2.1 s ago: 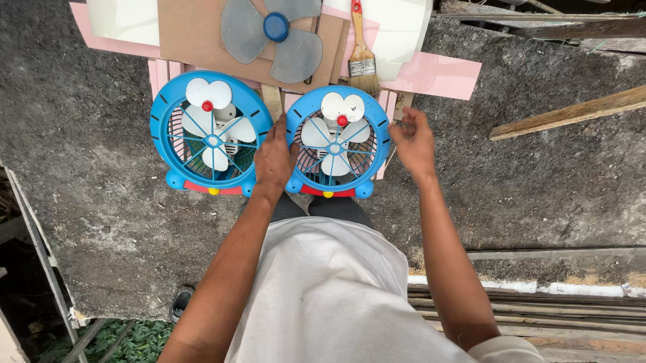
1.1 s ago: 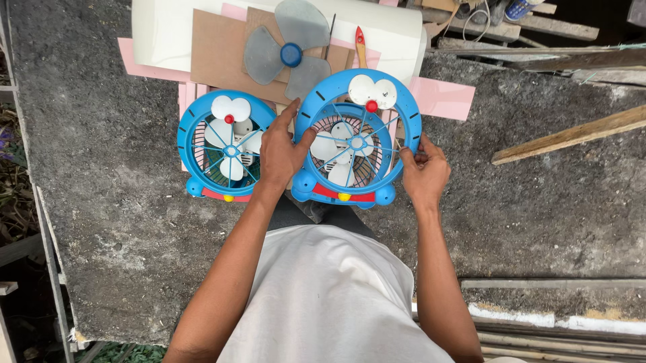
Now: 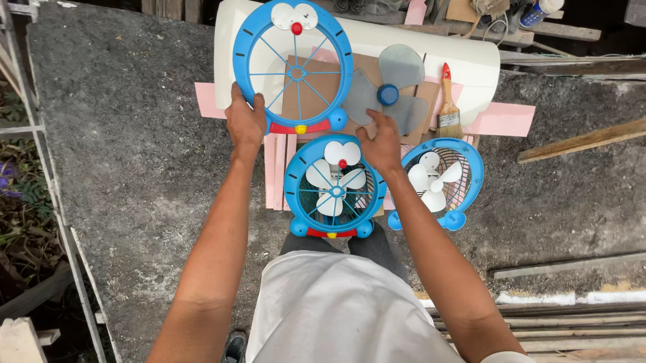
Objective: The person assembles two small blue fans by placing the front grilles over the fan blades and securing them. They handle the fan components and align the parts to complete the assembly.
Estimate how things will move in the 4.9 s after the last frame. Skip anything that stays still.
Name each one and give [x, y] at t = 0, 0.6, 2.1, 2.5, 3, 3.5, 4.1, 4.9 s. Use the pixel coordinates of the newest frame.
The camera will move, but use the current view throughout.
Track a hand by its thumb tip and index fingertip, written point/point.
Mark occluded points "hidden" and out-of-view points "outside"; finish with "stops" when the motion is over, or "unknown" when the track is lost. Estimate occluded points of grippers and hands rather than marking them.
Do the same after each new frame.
blue cartoon-face fan grille with marked eyes: [296, 73] [294, 66] [339, 81] [331, 76] stops
blue cartoon-face fan grille with blank eyes: [336, 190] [336, 190] [336, 190] [336, 190] [329, 196] [331, 196] [391, 159] [372, 162]
translucent grey fan blade with blue hub: [388, 95] [412, 87] [343, 88] [331, 84] stops
left hand: [258, 96]/[235, 83] [258, 90]/[240, 78] [295, 103]/[284, 85] [291, 142]/[274, 123] [295, 196]/[272, 173] [291, 193]/[272, 172] [341, 146]/[323, 115] [326, 174]/[299, 157]
right hand: [359, 129]/[369, 108] [403, 85]/[424, 77] [340, 91]/[359, 77] [396, 138]/[413, 126] [358, 201]/[385, 176] [372, 197]/[389, 176] [441, 167]/[469, 144] [404, 110]/[420, 91]

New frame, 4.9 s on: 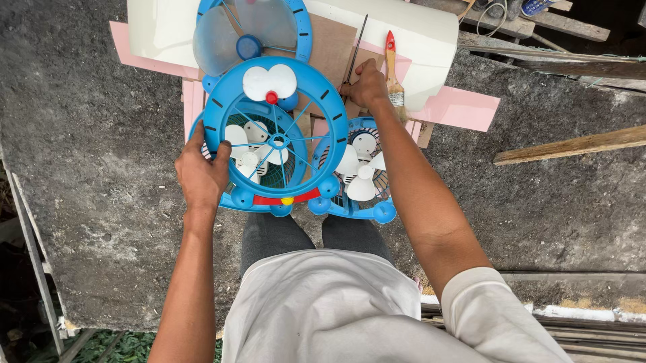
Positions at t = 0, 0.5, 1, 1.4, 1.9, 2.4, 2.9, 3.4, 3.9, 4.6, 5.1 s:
blue cartoon-face fan grille with blank eyes: [278, 139] [298, 139] [320, 124] [334, 89] [381, 33] [373, 64] [375, 61] [370, 66] stops
wooden paintbrush with red tip: [393, 79] [393, 79] [393, 79] [400, 74] [475, 119] [393, 68] [379, 67] [374, 72] stops
long thin screwdriver: [353, 61] [358, 59] [404, 65] [401, 68] [491, 124] [402, 61] [392, 51] [399, 137] [313, 189] [272, 184] [272, 177]
left hand: [225, 146]/[199, 124] [247, 150]/[216, 131] [272, 131]/[242, 112] [280, 100]/[251, 79] [332, 24]/outside [327, 59]/[314, 32] [326, 80]/[309, 60] [252, 155]/[245, 149] [245, 167]/[232, 149] [254, 178]/[260, 151] [255, 180]/[263, 151]
right hand: [342, 91]/[362, 73] [354, 76]/[358, 82] [391, 85]/[404, 80] [393, 87]/[402, 81] [471, 123]/[466, 123] [393, 76]/[392, 68] [386, 74]/[391, 53] [395, 146]/[392, 128] [323, 201]/[319, 188] [275, 189]/[274, 177] [267, 180]/[282, 164]

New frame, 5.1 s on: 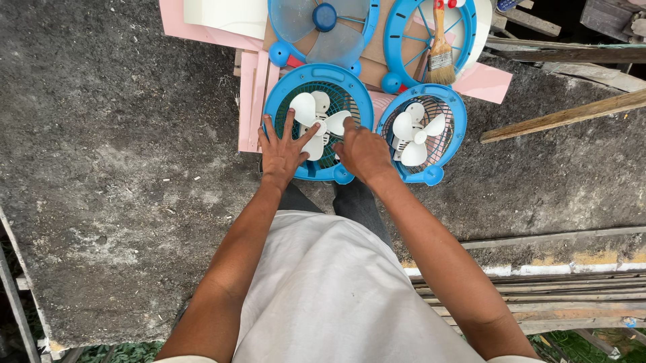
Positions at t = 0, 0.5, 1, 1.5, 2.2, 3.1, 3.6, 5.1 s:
left hand: [306, 157]/[319, 125] [307, 155]/[317, 122] [297, 155]/[313, 121] [305, 156]/[313, 124] [295, 149]/[314, 120] [297, 154]/[315, 121] stops
right hand: [344, 147]/[355, 130] [344, 142]/[355, 123] [346, 137]/[349, 121] [356, 142]/[352, 118] [341, 145]/[352, 129] stops

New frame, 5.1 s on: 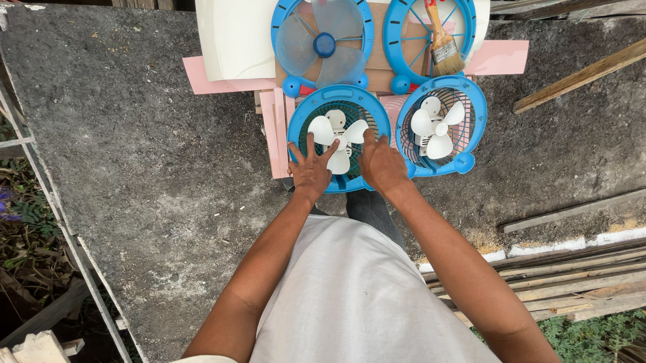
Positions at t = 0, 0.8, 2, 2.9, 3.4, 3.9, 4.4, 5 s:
right hand: [364, 159]/[373, 140] [366, 155]/[369, 134] [361, 147]/[371, 134] [366, 152]/[371, 132] [361, 154]/[370, 132] [364, 155]/[368, 129] [357, 145]/[371, 133] [363, 153]/[370, 129]

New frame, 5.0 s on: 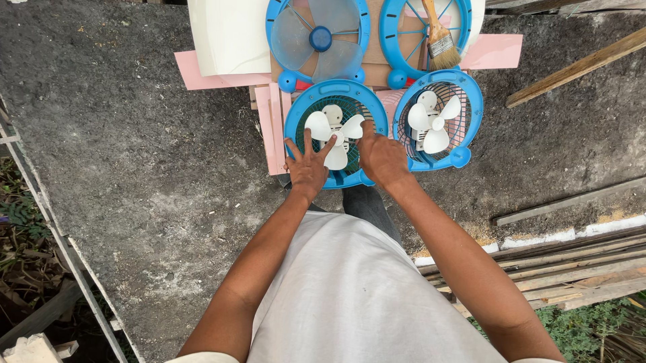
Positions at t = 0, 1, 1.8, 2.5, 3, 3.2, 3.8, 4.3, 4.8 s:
right hand: [361, 150]/[368, 125] [361, 150]/[374, 133] [365, 157]/[370, 149] [360, 149]/[370, 136] [358, 147]/[371, 133] [359, 153]/[368, 131] [365, 153]/[369, 129] stops

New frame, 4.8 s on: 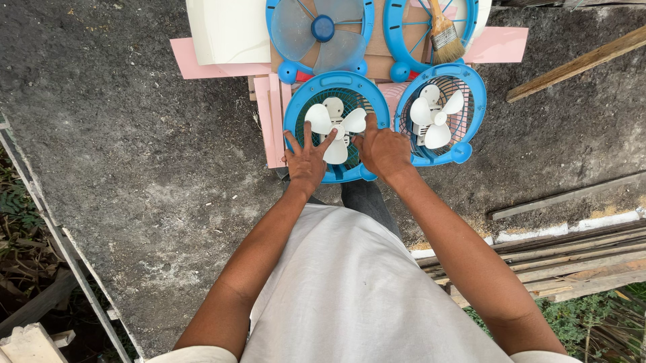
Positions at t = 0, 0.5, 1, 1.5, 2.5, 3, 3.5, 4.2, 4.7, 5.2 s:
long thin screwdriver: [355, 137] [359, 132] [362, 126] [366, 119] [350, 113] [351, 112] [352, 113] [351, 113] stops
right hand: [362, 143]/[373, 120] [367, 147]/[370, 122] [365, 147]/[370, 125] [374, 126]/[372, 123] [354, 122]/[357, 93] [358, 118]/[361, 86] [355, 121]/[363, 89] [352, 118]/[359, 91] [349, 115]/[359, 99] [357, 118]/[359, 93]

